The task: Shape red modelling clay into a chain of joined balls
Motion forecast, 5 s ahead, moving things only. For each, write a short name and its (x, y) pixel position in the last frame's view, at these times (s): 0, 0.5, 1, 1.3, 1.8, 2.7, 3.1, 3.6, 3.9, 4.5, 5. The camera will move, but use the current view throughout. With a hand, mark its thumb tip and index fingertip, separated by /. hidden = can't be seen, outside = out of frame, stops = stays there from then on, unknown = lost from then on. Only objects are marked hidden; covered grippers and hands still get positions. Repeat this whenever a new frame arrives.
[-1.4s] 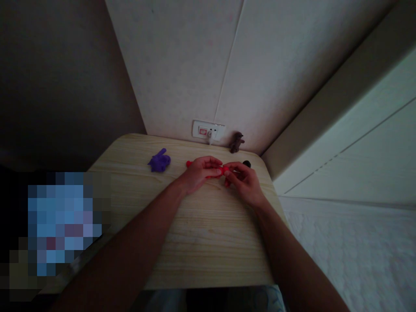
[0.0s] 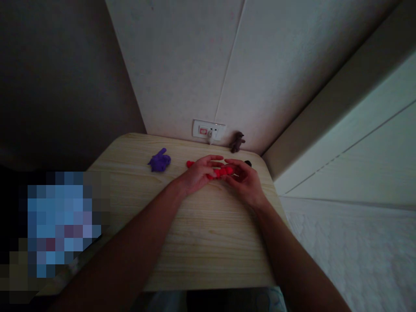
left hand: (216, 176)/(223, 159) (216, 176)/(223, 159) (217, 177)/(225, 159) (215, 174)/(225, 160) (217, 174)/(226, 160) (226, 170)/(225, 160) stops
right hand: (221, 178)/(225, 162) (220, 178)/(222, 164) (219, 181)/(222, 163) (217, 181)/(222, 163) (217, 181)/(220, 165) (231, 168)/(229, 160) (229, 167)/(226, 167) (227, 169)/(226, 167) stops

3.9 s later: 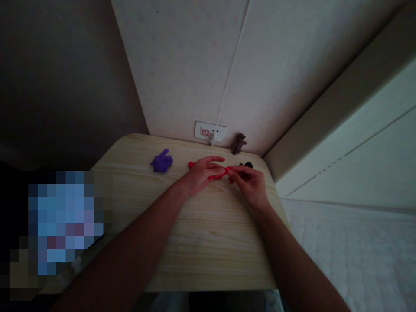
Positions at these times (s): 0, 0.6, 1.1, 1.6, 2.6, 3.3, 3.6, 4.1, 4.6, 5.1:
red clay chain of joined balls: (222, 174) (223, 174) (224, 175) (222, 174) (224, 167) (234, 180) (226, 184) (226, 183) (221, 185) (221, 185)
small red clay lump: (191, 165) (191, 165) (191, 165) (191, 165) (191, 165) (195, 162) (197, 161) (199, 159) (212, 162) (228, 167)
left hand: (227, 171)/(225, 160) (227, 172)/(225, 160) (226, 172)/(224, 160) (220, 174)/(225, 160) (223, 178)/(225, 158) (206, 156)/(209, 156) (193, 157)/(195, 152) (204, 160)/(204, 154) (224, 160)/(215, 157) (232, 173)/(228, 163)
right hand: (227, 171)/(227, 169) (227, 172)/(227, 170) (226, 172)/(226, 170) (230, 170)/(230, 163) (229, 169)/(232, 157) (232, 173)/(233, 163) (222, 180)/(225, 167) (223, 175)/(224, 170) (232, 167)/(230, 159) (229, 169)/(227, 168)

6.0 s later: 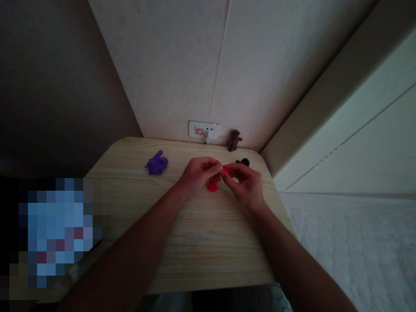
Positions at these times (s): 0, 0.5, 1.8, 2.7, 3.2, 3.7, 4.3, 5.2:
small red clay lump: (224, 170) (224, 166) (230, 175) (233, 174) (236, 173) (239, 171) (233, 171) (225, 170)
left hand: (226, 166)/(222, 172) (226, 169)/(224, 167) (227, 168)/(223, 172) (205, 150)/(202, 155) (202, 150)/(201, 154) (203, 151)/(202, 155) (206, 151)/(206, 155) (204, 155)/(207, 148)
right hand: (220, 174)/(221, 170) (223, 170)/(224, 166) (224, 175)/(227, 175) (232, 160)/(232, 165) (228, 163)/(225, 160) (248, 153)/(241, 176) (229, 167)/(224, 169) (226, 171)/(222, 162)

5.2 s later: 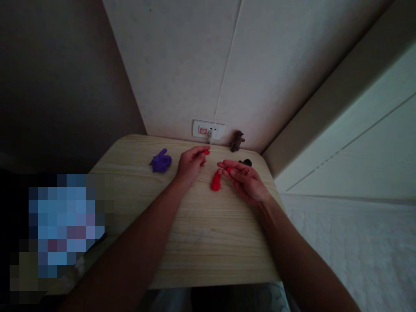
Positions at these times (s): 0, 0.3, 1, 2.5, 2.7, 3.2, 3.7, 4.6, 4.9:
small red clay lump: (229, 170) (233, 169) (234, 165) hidden hidden (230, 165) (232, 150) (220, 160) (219, 161)
left hand: (208, 155)/(210, 148) (211, 153)/(211, 151) (205, 156)/(204, 159) (191, 146)/(192, 150) (200, 141)/(203, 146) (217, 159)/(212, 171) (201, 148)/(204, 159) (214, 159)/(213, 162) (221, 163)/(217, 161)
right hand: (230, 171)/(226, 162) (236, 165)/(230, 170) (235, 160)/(228, 162) (233, 160)/(232, 168) (231, 161)/(233, 169) (226, 164)/(227, 161) (234, 141)/(226, 150) (216, 164)/(217, 158) (219, 164)/(214, 157)

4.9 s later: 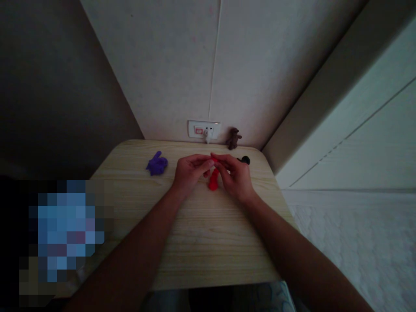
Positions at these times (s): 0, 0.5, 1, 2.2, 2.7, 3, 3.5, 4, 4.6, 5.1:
left hand: (216, 162)/(213, 160) (214, 160)/(213, 161) (217, 165)/(218, 159) (216, 162)/(215, 166) (204, 148)/(211, 162) (203, 152)/(210, 162) (203, 152)/(209, 161) (217, 162)/(216, 165) stops
right hand: (214, 163)/(209, 156) (211, 167)/(208, 161) (212, 167)/(214, 169) (213, 168)/(208, 157) (214, 168)/(216, 166) (218, 163)/(213, 159) (225, 158)/(219, 157) (214, 165)/(218, 159) (214, 168)/(208, 157) (216, 164)/(210, 157)

